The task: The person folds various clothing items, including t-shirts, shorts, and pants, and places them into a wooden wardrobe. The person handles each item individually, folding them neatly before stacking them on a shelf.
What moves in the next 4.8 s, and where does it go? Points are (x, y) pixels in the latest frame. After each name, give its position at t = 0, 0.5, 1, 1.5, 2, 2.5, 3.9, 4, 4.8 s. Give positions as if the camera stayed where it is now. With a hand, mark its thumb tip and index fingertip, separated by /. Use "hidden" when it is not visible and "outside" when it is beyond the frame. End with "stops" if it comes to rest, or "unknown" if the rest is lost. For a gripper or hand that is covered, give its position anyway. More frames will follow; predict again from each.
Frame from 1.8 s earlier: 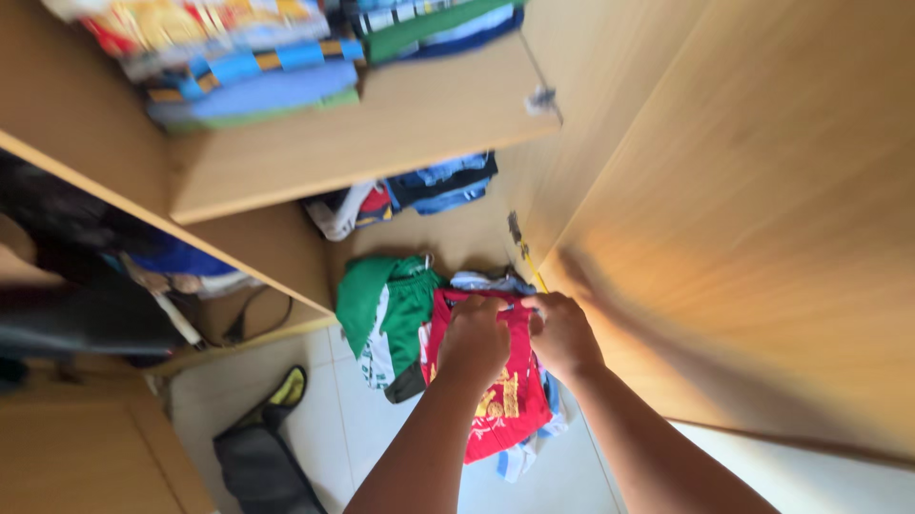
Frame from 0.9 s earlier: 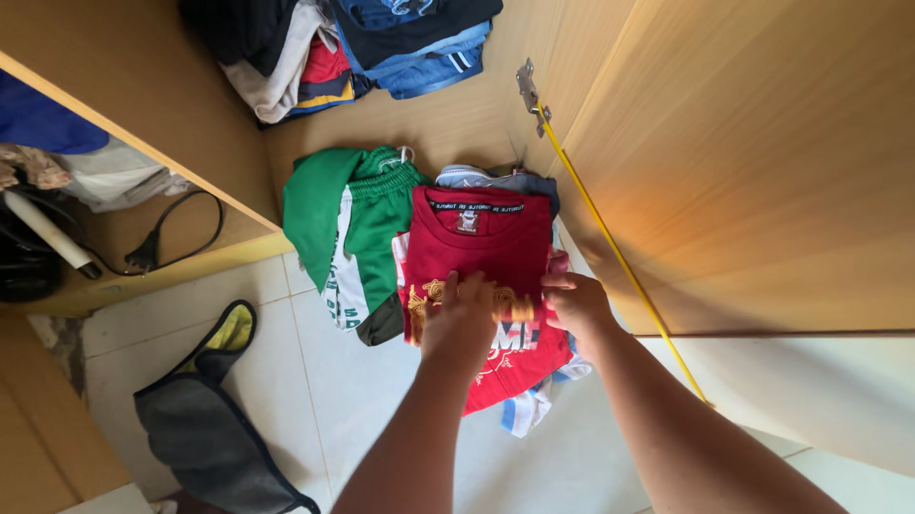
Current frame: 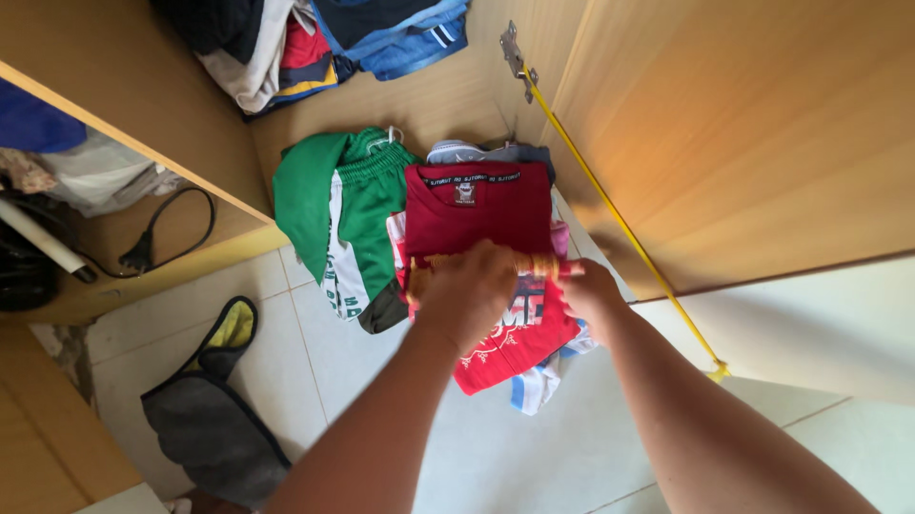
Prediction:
stack of folded shirts topped by a red gold-print t-shirt: (483, 254) (487, 259) (482, 247) (474, 267) (481, 297) (481, 308) outside hidden hidden
left hand: (496, 289)/(503, 283) (490, 291)/(483, 275) (492, 284)/(482, 260) (494, 338)/(496, 309) (498, 403)/(511, 378) (457, 307)/(406, 298) outside unknown
right hand: (559, 279)/(556, 274) (564, 291)/(565, 271) (532, 299)/(533, 298) (535, 276)/(534, 280) (530, 247)/(528, 264) (492, 309)/(517, 259) outside outside unknown

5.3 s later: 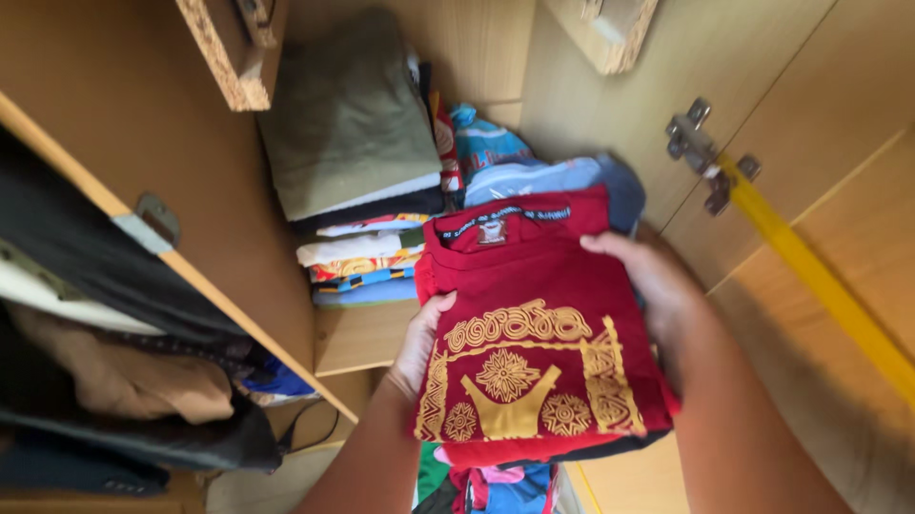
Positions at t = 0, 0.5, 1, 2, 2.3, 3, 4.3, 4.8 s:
stack of folded shirts topped by a red gold-print t-shirt: (532, 321) (536, 238) (551, 178) (553, 213) (560, 223) (557, 220) (502, 169) (502, 169)
left hand: (455, 292)/(498, 305) (474, 192)/(477, 186) (479, 134)/(463, 136) (514, 198)/(506, 188) unknown
right hand: (584, 239)/(575, 233) (593, 170)/(605, 145) (566, 135)/(602, 65) (546, 211)/(526, 193) (549, 219)/(528, 193) (544, 261)/(529, 187) (563, 307)/(565, 235) (568, 424)/(564, 365)

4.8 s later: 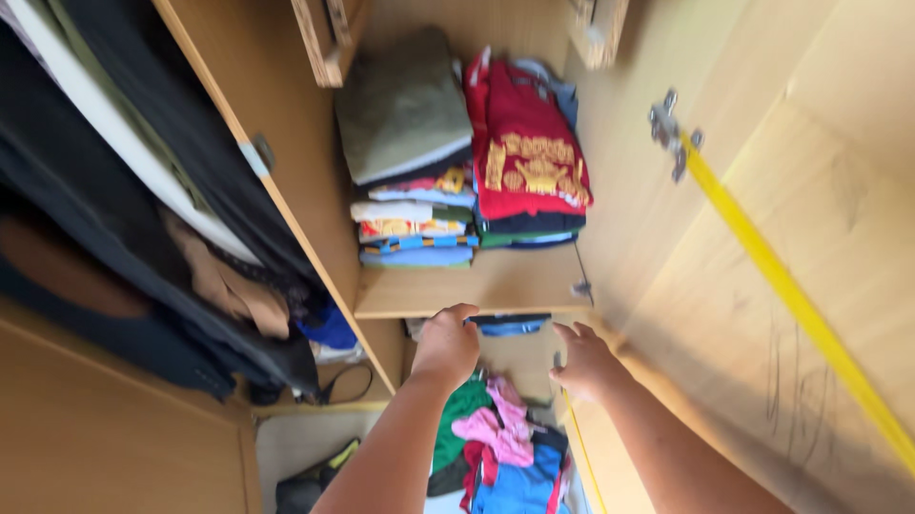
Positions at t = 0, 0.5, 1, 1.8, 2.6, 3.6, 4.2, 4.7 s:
stack of folded clothes topped by a blue t-shirt: (515, 474) (515, 474) (515, 474) outside outside outside (493, 501) (501, 499)
left hand: (470, 324)/(475, 311) (476, 406)/(480, 399) (475, 489)/(476, 482) outside outside (482, 507)/(490, 503) (482, 443)/(491, 430) (485, 468)/(485, 427)
right hand: (553, 374)/(558, 323) (542, 450)/(549, 416) outside/(530, 504) outside outside (521, 513)/(520, 496) (532, 475)/(537, 440) (536, 493)/(548, 447)

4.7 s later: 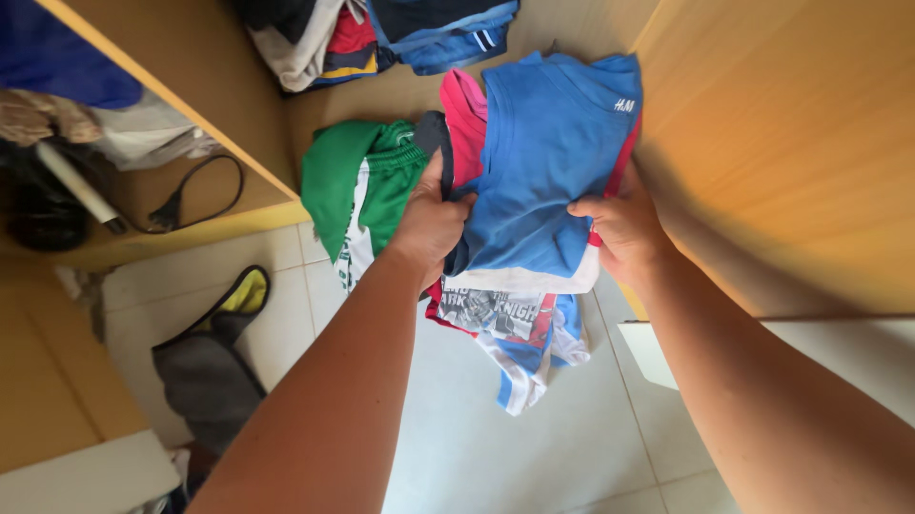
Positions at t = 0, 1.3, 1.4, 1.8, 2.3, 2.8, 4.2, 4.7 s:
stack of folded clothes topped by a blue t-shirt: (540, 171) (519, 277) (520, 275) (536, 233) outside hidden hidden hidden
left hand: (476, 201)/(461, 136) (488, 275)/(466, 295) (487, 272)/(489, 288) (450, 214)/(506, 249) outside unknown
right hand: (573, 210)/(582, 134) (535, 299)/(534, 304) (540, 295)/(536, 292) (573, 235)/(552, 221) outside/(632, 40) unknown

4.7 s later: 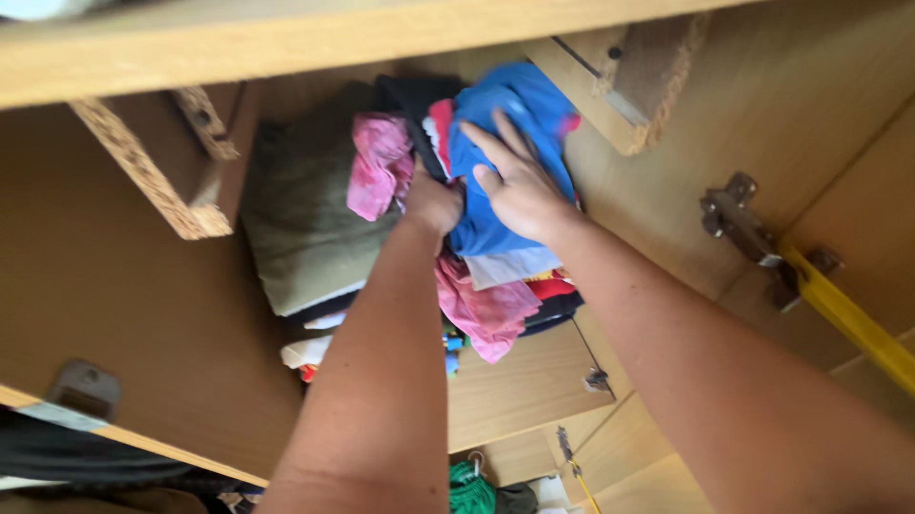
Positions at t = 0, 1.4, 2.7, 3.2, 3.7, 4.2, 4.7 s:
stack of folded clothes topped by a blue t-shirt: (500, 178) (509, 256) stops
left hand: (463, 180)/(430, 136) (447, 290)/(434, 269) outside outside outside outside outside
right hand: (473, 168)/(460, 118) (536, 292)/(569, 252) outside outside outside outside outside

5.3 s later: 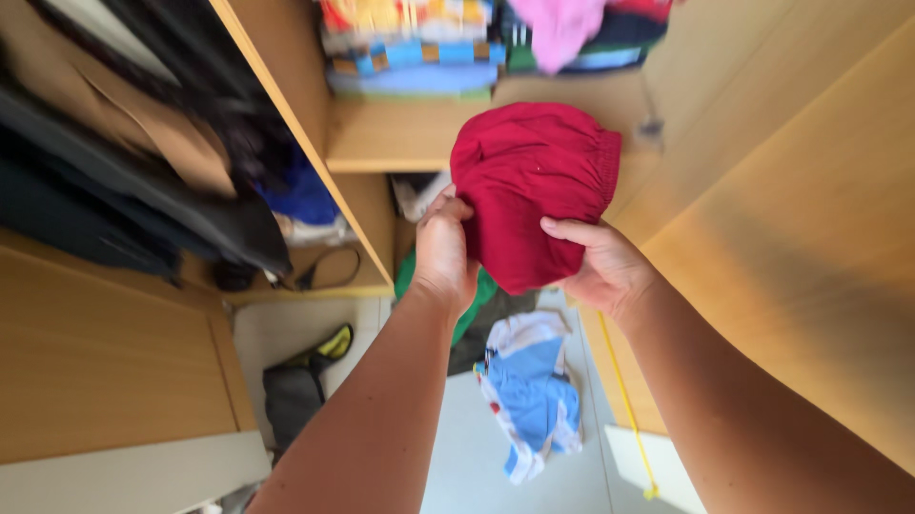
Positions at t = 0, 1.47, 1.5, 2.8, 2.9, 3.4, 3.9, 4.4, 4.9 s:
dark red shorts: (532, 193) outside outside hidden hidden hidden hidden hidden hidden
green shorts with white stripe: (465, 303) (465, 303) (465, 303) (465, 303) (465, 303) (465, 303) (443, 324) (448, 329) (475, 334)
left hand: (469, 206)/(473, 179) outside outside (423, 278)/(419, 273) (433, 294)/(422, 284) (449, 349)/(435, 308) (444, 347)/(436, 303) (422, 329)/(420, 339) (456, 293)/(452, 300)
right hand: (546, 219)/(526, 191) outside outside (507, 268)/(503, 255) (502, 288)/(498, 276) (501, 334)/(498, 324) (501, 341)/(498, 330) (498, 346)/(497, 334) (500, 328)/(500, 276)

